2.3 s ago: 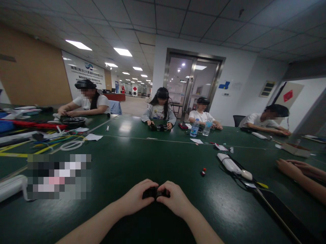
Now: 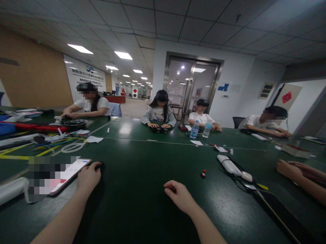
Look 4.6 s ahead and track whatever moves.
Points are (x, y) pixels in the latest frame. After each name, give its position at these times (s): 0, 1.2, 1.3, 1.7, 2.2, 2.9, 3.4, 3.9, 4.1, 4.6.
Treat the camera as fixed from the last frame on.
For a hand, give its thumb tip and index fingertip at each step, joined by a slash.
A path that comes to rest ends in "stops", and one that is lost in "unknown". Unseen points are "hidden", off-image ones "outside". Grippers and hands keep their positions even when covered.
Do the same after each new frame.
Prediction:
small black device: (99, 166) (99, 166) (99, 166) (99, 166) (99, 166) (99, 166) (98, 166) (128, 173) (156, 197) (156, 196)
left hand: (98, 167)/(99, 163) (99, 167)/(99, 164) (99, 167)/(99, 164) (99, 167)/(99, 164) (99, 167)/(99, 164) (99, 167)/(99, 163) (99, 168)/(94, 165) (128, 178)/(128, 171) (153, 203)/(159, 192) (153, 206)/(160, 192)
right hand: (166, 190)/(163, 188) (165, 191)/(163, 188) (165, 191)/(163, 188) (166, 191)/(163, 188) (166, 191)/(163, 188) (165, 191)/(163, 188) (165, 191)/(163, 188) (163, 193)/(161, 185) (160, 206)/(158, 194) (177, 174)/(177, 171)

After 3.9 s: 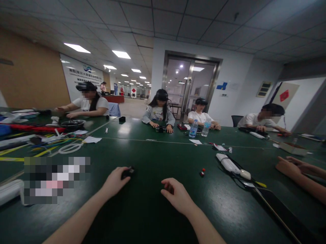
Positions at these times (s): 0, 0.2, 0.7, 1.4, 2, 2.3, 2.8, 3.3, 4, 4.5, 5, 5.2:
small black device: (127, 173) (156, 196) (155, 196) (155, 197) (154, 197) (154, 197) (152, 196) (153, 195) (152, 195) (119, 165) (100, 165) (101, 165)
small dark cover piece: hidden hidden (178, 171) (176, 173) (175, 174) (175, 173) (161, 189) (158, 196) hidden hidden hidden hidden
left hand: (127, 178)/(127, 170) (152, 202)/(158, 191) (152, 205)/(159, 191) (152, 206)/(158, 194) (150, 205)/(158, 194) (150, 204)/(159, 191) (150, 203)/(159, 193) (150, 203)/(157, 192) (151, 203)/(160, 199) (117, 169)/(121, 165) (100, 167)/(99, 160) (99, 167)/(101, 162)
right hand: (162, 192)/(160, 184) (159, 205)/(157, 194) (176, 173)/(176, 170) (174, 175)/(174, 170) (173, 175)/(173, 171) (173, 176)/(174, 170) (161, 193)/(160, 189) (157, 204)/(156, 198) (156, 204)/(156, 196) (167, 188)/(165, 182) (166, 188)/(164, 185) (166, 188)/(164, 185)

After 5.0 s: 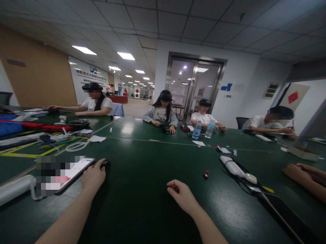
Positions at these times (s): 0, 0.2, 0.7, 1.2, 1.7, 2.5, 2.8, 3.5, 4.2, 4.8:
small black device: (104, 164) (105, 164) (104, 164) (127, 178) (159, 197) stops
right hand: (169, 190)/(167, 186) (169, 190)/(166, 187) (168, 190)/(166, 187) (169, 190)/(166, 186) (164, 206)/(162, 197) (177, 176)/(176, 175) (176, 177)/(176, 176) (175, 176)/(175, 175) (174, 178)/(173, 175) (161, 204)/(159, 199)

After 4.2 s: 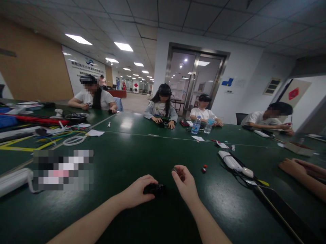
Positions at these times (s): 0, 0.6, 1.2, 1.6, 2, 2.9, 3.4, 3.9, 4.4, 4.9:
small black device: (155, 190) (155, 189) (156, 190) (118, 159) (102, 158) (102, 157) (125, 171) (157, 190) (155, 188) (154, 188)
left hand: (153, 198)/(159, 187) (153, 197)/(159, 185) (154, 198)/(161, 195) (117, 162)/(119, 158) (102, 159)/(102, 156) (101, 159)/(101, 156) unknown
right hand: (173, 172)/(172, 169) (159, 196)/(157, 192) (158, 199)/(156, 192) (165, 185)/(163, 180) (166, 186)/(163, 182) (165, 187)/(162, 183) (165, 187)/(162, 182) (161, 199)/(159, 191) (170, 176)/(169, 172) (169, 176)/(168, 172)

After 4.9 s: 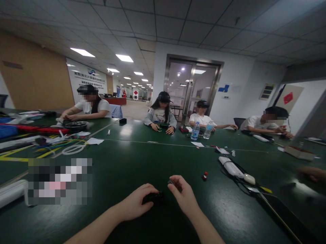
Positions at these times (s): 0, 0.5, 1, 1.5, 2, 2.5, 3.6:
right hand: (169, 185)/(168, 181) (169, 185)/(169, 178) (168, 187)/(167, 180) (169, 185)/(169, 181) (170, 183)/(170, 178) (172, 183)/(171, 176) (158, 206)/(155, 199)

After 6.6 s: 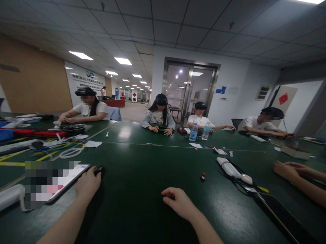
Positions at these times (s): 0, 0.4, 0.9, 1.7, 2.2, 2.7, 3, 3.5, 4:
small black device: (99, 170) (155, 201) stops
small dark cover piece: hidden hidden (166, 188) (168, 185) (168, 183) (166, 187) (162, 196) hidden hidden
left hand: (103, 171)/(98, 167) (150, 208)/(155, 189) (151, 211)/(159, 199) (151, 211)/(160, 200) (151, 211)/(160, 200) (151, 211)/(159, 198) (151, 210)/(158, 198) (151, 210)/(156, 200) (152, 209)/(157, 203)
right hand: (165, 200)/(162, 195) (160, 214)/(157, 199) (165, 192)/(164, 189) (166, 188)/(165, 184) (167, 186)/(165, 182) (164, 191)/(163, 186) (161, 202)/(159, 197) (157, 210)/(155, 203) (157, 211)/(155, 205)

